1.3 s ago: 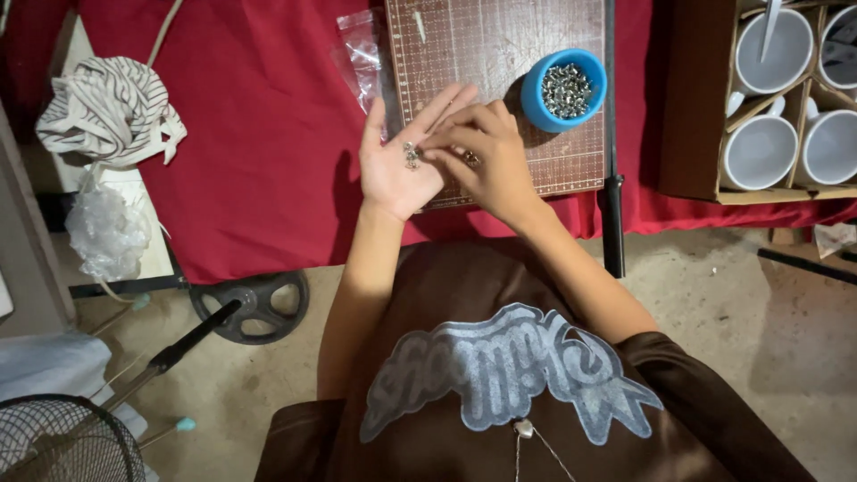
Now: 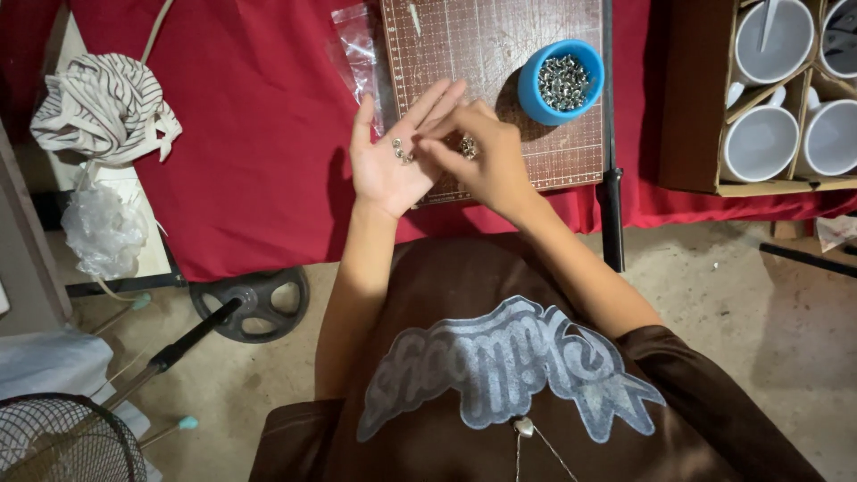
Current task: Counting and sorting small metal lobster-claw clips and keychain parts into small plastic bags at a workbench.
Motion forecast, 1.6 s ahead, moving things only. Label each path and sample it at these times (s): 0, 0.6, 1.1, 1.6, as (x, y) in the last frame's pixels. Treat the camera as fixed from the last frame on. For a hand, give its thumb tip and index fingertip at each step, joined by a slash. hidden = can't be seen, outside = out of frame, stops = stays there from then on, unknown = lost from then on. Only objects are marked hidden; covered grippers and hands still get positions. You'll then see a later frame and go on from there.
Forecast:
small metal lobster-claw clip: (415, 145) (437, 143) hidden hidden
left hand: (362, 94)/(447, 80) (357, 92)/(439, 76) (411, 102)/(463, 102) (441, 133)/(460, 131)
right hand: (422, 154)/(425, 136) (445, 134)/(456, 127) (448, 131)/(464, 122) (454, 136)/(465, 122)

